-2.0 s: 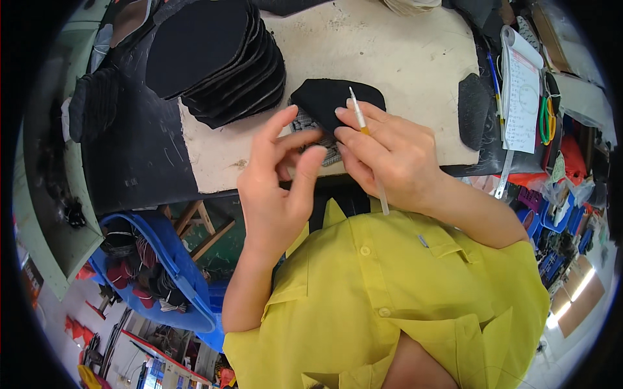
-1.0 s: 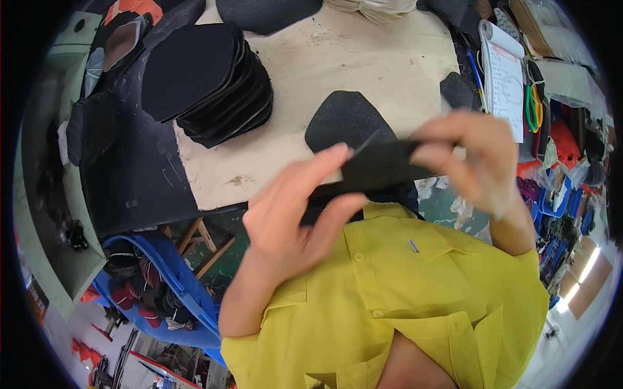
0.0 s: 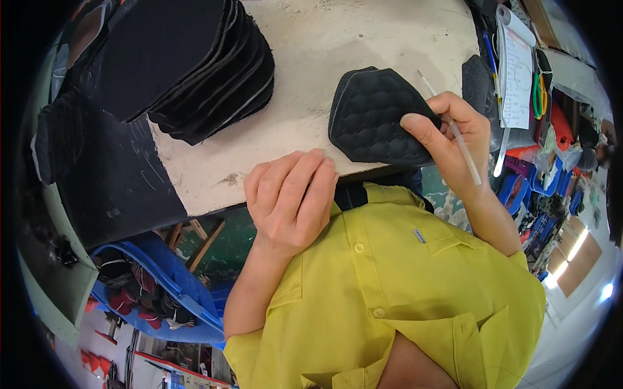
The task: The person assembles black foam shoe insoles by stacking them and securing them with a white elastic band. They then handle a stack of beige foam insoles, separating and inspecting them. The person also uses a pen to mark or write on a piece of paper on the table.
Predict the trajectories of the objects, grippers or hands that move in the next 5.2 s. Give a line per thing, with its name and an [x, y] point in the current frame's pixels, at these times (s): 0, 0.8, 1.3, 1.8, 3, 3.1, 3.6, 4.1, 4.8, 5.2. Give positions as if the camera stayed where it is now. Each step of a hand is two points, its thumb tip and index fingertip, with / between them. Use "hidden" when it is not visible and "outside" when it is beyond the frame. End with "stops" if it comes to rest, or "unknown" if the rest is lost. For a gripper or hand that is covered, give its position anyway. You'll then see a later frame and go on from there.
white marking pen: [451, 126] [437, 127] [448, 136] [463, 127] [395, 27] stops
tall stack of black foam pieces: [185, 63] [185, 63] [185, 63] [185, 63] [192, 54] [190, 53] [148, 40] [191, 100] [167, 123] [159, 120]
left hand: [325, 171]/[327, 161] [358, 179]/[339, 143] [395, 184]/[355, 107] [394, 196]/[392, 122] [240, 131]/[157, 37] [237, 113]/[150, 34] [173, 63]/[68, 59] [238, 164]/[85, 103] [202, 157]/[126, 114] [204, 153]/[120, 119]
right hand: [400, 120]/[413, 116] [391, 121]/[407, 115] [410, 123]/[419, 115] [423, 120]/[433, 120] [321, 51]/[299, 8] [227, 31]/[229, 5] [218, 2]/outside [247, 159]/[174, 1] [522, 56]/[520, 55] [512, 69]/[514, 62]

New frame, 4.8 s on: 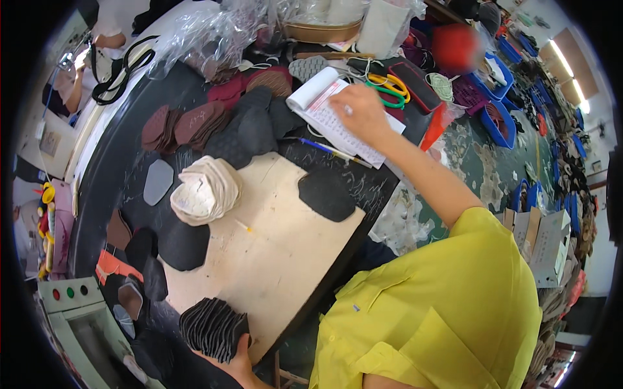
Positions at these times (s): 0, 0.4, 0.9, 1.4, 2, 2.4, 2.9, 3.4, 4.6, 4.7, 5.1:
tall stack of black foam pieces: [214, 329] [210, 328] [215, 334] [254, 324] [229, 339] [222, 310] [245, 372] outside stops
stack of black quilted foam pieces: [154, 352] [154, 352] [154, 352] [154, 352] [154, 352] [154, 352] [154, 352] [154, 352] [170, 363] [178, 360] [221, 336]
white elastic band: hidden [343, 112] [286, 162] [268, 250] [254, 352] [212, 315] [250, 388] hidden hidden hidden hidden
left hand: [242, 336]/[190, 334] [241, 334]/[189, 337] [231, 359]/[223, 337] [249, 366]/[237, 312] [262, 360]/[218, 332] [228, 351]/[222, 322] outside/[231, 378] outside [181, 372]/[164, 357] [190, 371]/[172, 352] [272, 347]/[174, 340]
right hand: [333, 108]/[332, 107] [349, 112]/[345, 106] [300, 156]/[295, 157] [280, 287]/[283, 287] [273, 288]/[263, 267] [247, 232]/[210, 288] [266, 370]/[251, 382] [242, 329]/[232, 326] [178, 375]/[160, 344] [186, 372]/[165, 341] [263, 326]/[185, 298]

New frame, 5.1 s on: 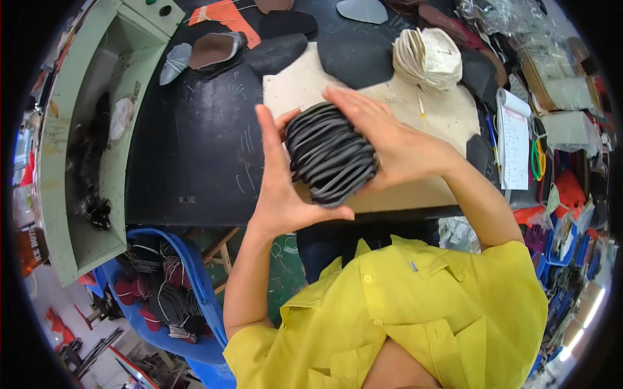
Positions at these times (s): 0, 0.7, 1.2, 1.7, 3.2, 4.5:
white marking pen: [422, 112] [422, 112] [464, 126] [447, 133] [459, 170] [444, 174]
stack of black quilted foam pieces: [329, 154] [334, 157] [348, 155] [363, 157] stops
left hand: [353, 217]/[254, 105] [329, 151]/[320, 130] [347, 144]/[331, 126] [370, 148]/[336, 128] [374, 192]/[376, 162] [365, 185]/[382, 156]
right hand: [357, 190]/[333, 87] [433, 128]/[419, 111] [445, 121]/[437, 112] [408, 152]/[401, 103] [432, 181]/[424, 181] [415, 183]/[414, 183]

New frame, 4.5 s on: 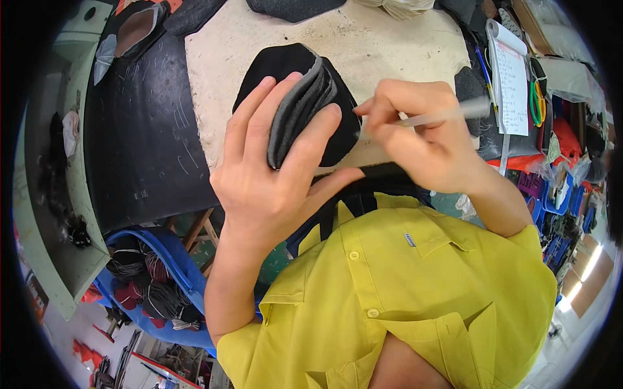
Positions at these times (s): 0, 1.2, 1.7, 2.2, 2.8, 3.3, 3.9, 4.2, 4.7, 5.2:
white marking pen: [428, 118] [407, 117] [397, 119] [389, 129] [386, 135] [405, 96] [377, 94] [397, 88] [436, 33] [385, 64]
stack of black quilted foam pieces: [300, 107] [291, 104] [289, 103] [286, 104] [286, 103] [307, 111] [311, 112] [314, 110] [307, 116] [308, 135]
left hand: [316, 142]/[328, 99] [297, 132]/[335, 111] [315, 141]/[331, 113] [308, 142]/[326, 111] [312, 141]/[323, 105] [332, 143]/[274, 85] [347, 137]/[238, 63] [344, 137]/[242, 61] [313, 145]/[250, 59] [302, 179]/[301, 156]
right hand: [386, 133]/[384, 132] [364, 123]/[360, 125] [361, 119]/[358, 122] [356, 132]/[354, 133] [357, 137]/[356, 136] [352, 116]/[337, 113] [345, 103]/[328, 106] [360, 100]/[342, 103] [410, 38]/[380, 37] [342, 83]/[333, 90]

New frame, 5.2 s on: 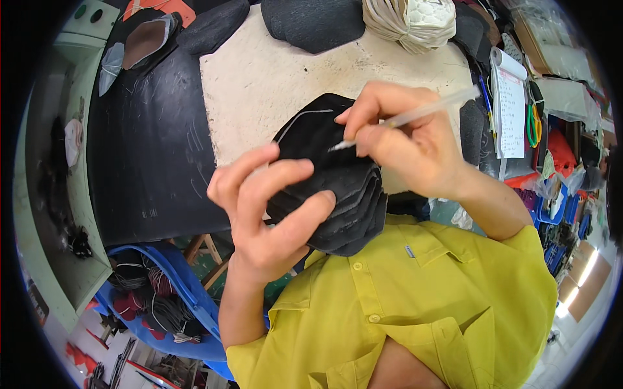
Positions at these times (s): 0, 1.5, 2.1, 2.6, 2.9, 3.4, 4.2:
white marking pen: [407, 117] [413, 94] [377, 134] [385, 124] [396, 112] [415, 94] [389, 124]
left hand: [321, 214]/[325, 197] [316, 206]/[312, 150] [329, 231]/[336, 198] [329, 230]/[336, 195] [329, 227]/[337, 191] [319, 212]/[325, 143] [328, 232]/[334, 172]
right hand: [368, 133]/[358, 138] [384, 97]/[371, 109] [343, 142]/[336, 140] [351, 134]/[344, 135] [361, 123]/[352, 124] [385, 98]/[373, 104] [351, 128]/[350, 130]

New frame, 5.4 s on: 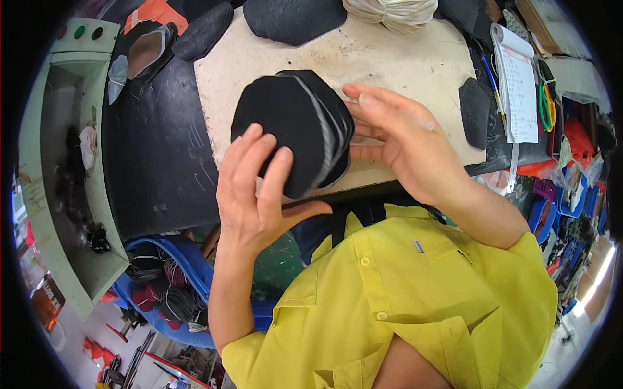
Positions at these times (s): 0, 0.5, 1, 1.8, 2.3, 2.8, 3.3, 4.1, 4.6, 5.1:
white marking pen: [399, 112] [338, 112] [350, 99] [423, 62] [407, 81] stops
stack of black quilted foam pieces: [294, 131] [279, 114] [281, 121] [299, 125] [264, 139] [280, 129] [289, 126] [410, 71] [466, 111] [476, 164]
white elastic band: hidden hidden hidden hidden hidden hidden [544, 76] [515, 53] hidden hidden
left hand: [319, 196]/[287, 149] [312, 171]/[188, 87] [304, 156]/[228, 85] [293, 151]/[283, 108] [239, 185]/[250, 143] [239, 200]/[266, 129] [259, 188]/[271, 125] [349, 139]/[389, 59] [479, 176]/[481, 91] [472, 217]/[481, 123]
right hand: [369, 95]/[343, 90] [330, 185]/[300, 48] [321, 167]/[302, 57] [405, 100]/[394, 67] [491, 70]/[491, 69] [531, 61]/[523, 60] [550, 71]/[549, 73] [508, 36]/[498, 31] [467, 85]/[440, 39] [453, 106]/[429, 87]

